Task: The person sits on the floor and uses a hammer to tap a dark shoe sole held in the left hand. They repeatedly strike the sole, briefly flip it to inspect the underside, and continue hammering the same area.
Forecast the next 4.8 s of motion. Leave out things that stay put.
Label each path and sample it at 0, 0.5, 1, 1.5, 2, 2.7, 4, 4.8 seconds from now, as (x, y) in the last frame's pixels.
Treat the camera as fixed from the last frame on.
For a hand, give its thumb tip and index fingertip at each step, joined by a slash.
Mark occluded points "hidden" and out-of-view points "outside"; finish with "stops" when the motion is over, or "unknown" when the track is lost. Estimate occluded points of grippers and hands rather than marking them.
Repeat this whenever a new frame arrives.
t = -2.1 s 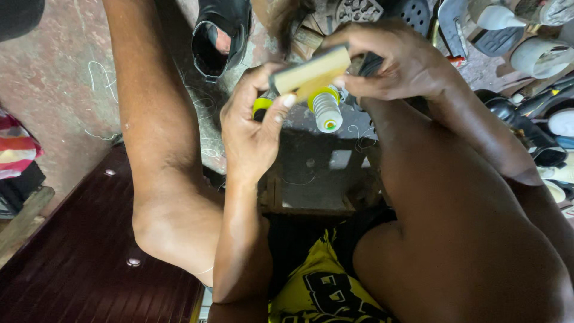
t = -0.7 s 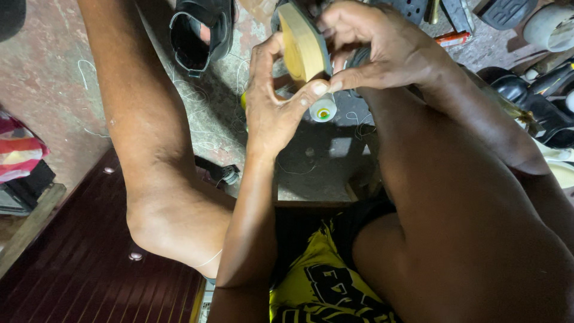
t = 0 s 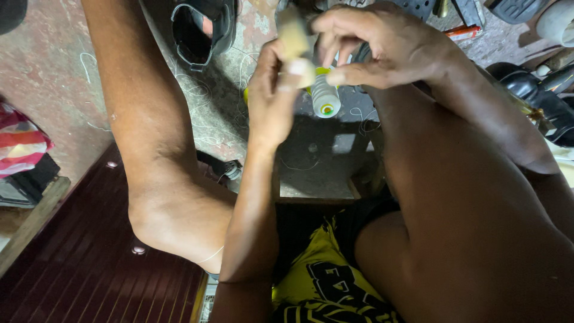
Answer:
dark rubber heel sole with tan underside: (295, 43) (230, 92) (191, 90) (177, 145) (132, 204) (178, 175) (173, 202) (150, 204)
wooden-handled hammer: hidden hidden (313, 13) outside outside (258, 223) (224, 263) (224, 286)
left hand: (295, 68)/(291, 47) (173, 90)/(221, 43) (132, 94)/(165, 46) (94, 134)/(133, 102) (57, 186)/(65, 189) (107, 156)/(155, 148) (95, 181)/(139, 194) (75, 188)/(99, 195)

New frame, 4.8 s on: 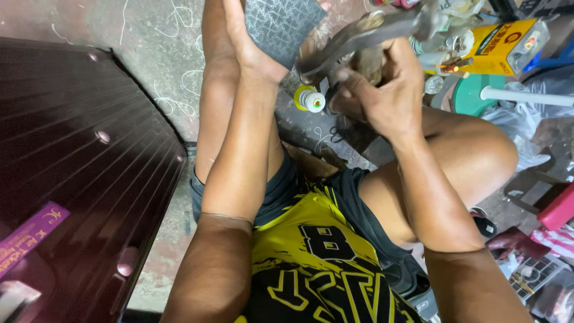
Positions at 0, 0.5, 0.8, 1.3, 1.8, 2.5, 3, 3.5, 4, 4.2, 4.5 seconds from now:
dark rubber heel sole with tan underside: (281, 25) (271, 21) (296, 26) (257, 14) (242, 25) (219, 57) (237, 61) (233, 61) (217, 53) (227, 56) (230, 61)
wooden-handled hammer: (370, 43) (324, 74) (310, 56) (311, 59) (297, 46) (279, 76) (283, 54) (295, 38) (280, 95) (274, 106) (276, 112)
left hand: outside outside outside outside (167, 4)/outside (142, 47)/(208, 13) (146, 36)/(216, 3) (145, 34)/(222, 8) (126, 28)/outside (135, 24)/(220, 2) (137, 25)/(226, 9)
right hand: (342, 71)/(359, 48) (308, 82)/(319, 57) (297, 70)/(301, 53) (297, 72)/(301, 49) (277, 47)/(282, 43) (257, 88)/(260, 68) (265, 85)/(267, 71) (268, 64)/(270, 49) (259, 108)/(264, 89) (253, 113)/(257, 95) (252, 121)/(257, 102)

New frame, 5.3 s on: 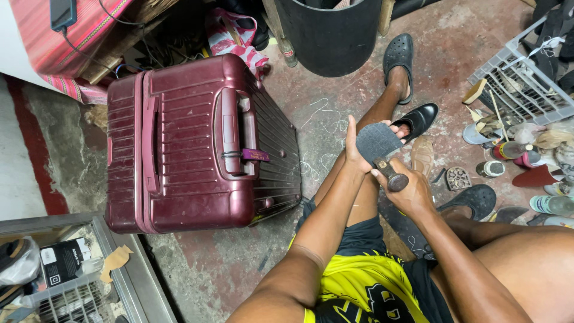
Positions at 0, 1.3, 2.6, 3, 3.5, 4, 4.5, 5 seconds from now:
dark rubber heel sole with tan underside: (378, 143) (379, 143) (396, 140) (396, 143) (387, 143) (386, 138) stops
wooden-handled hammer: (389, 173) (388, 175) (415, 180) (408, 169) (414, 167) (421, 146) (422, 148) (424, 153)
left hand: (345, 112)/(390, 119) (347, 112)/(393, 119) (372, 118)/(406, 122) (371, 122)/(409, 130) (357, 122)/(393, 122) (352, 125)/(388, 120) stops
right hand: (376, 172)/(388, 170) (375, 173)/(389, 171) (397, 175)/(410, 177) (391, 166)/(398, 164) (395, 163)/(401, 159) (404, 140)/(406, 137) (407, 142)/(407, 141) (406, 146)/(409, 144)

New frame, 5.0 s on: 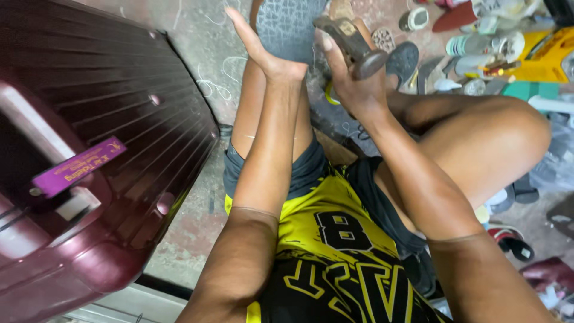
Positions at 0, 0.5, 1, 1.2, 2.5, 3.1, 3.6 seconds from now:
dark rubber heel sole with tan underside: (289, 27) (295, 32) (311, 46) (310, 43) (302, 35) (308, 34) (308, 36)
wooden-handled hammer: (352, 45) (362, 44) (379, 34) (366, 42) (329, 83) (331, 41) (345, 53)
left hand: (226, 14)/outside (239, 5)/outside (257, 0)/(331, 10) (259, 9)/(325, 14) (247, 16)/(295, 4) (253, 19)/(315, 24) (255, 18)/(308, 4)
right hand: (324, 41)/(327, 32) (334, 42)/(341, 35) (346, 36)/(350, 30) (340, 43)/(343, 30) (312, 84)/(327, 77) (312, 45)/(313, 40) (339, 8)/(336, 24)

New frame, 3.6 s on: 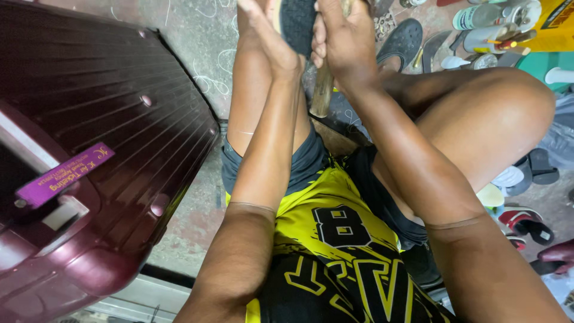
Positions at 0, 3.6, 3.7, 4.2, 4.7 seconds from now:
dark rubber heel sole with tan underside: (296, 24) hidden hidden (304, 41) (294, 20)
wooden-handled hammer: (334, 40) (368, 30) (361, 32) (361, 21) (354, 55)
right hand: outside/(322, 10) (329, 39)/(331, 30) (333, 32)/(335, 27) (329, 12)/(336, 26) (324, 54)/(336, 31)

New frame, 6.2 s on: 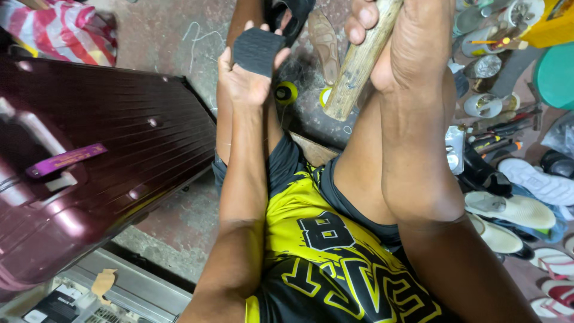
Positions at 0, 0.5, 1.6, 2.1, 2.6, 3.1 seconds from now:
dark rubber heel sole with tan underside: (257, 51) (286, 58) (314, 60) (320, 48) (337, 59) hidden
wooden-handled hammer: (366, 49) (384, 60) (398, 31) (501, 52) (504, 83) (500, 89)
left hand: (227, 46)/(248, 22) (262, 33)/(278, 39) (302, 16)/(304, 23) (298, 17)/(305, 6) (327, 33)/(334, 37) (306, 27)/(316, 36)
right hand: outside outside/(407, 8) outside outside/(543, 14) outside/(547, 37) outside/(556, 39)

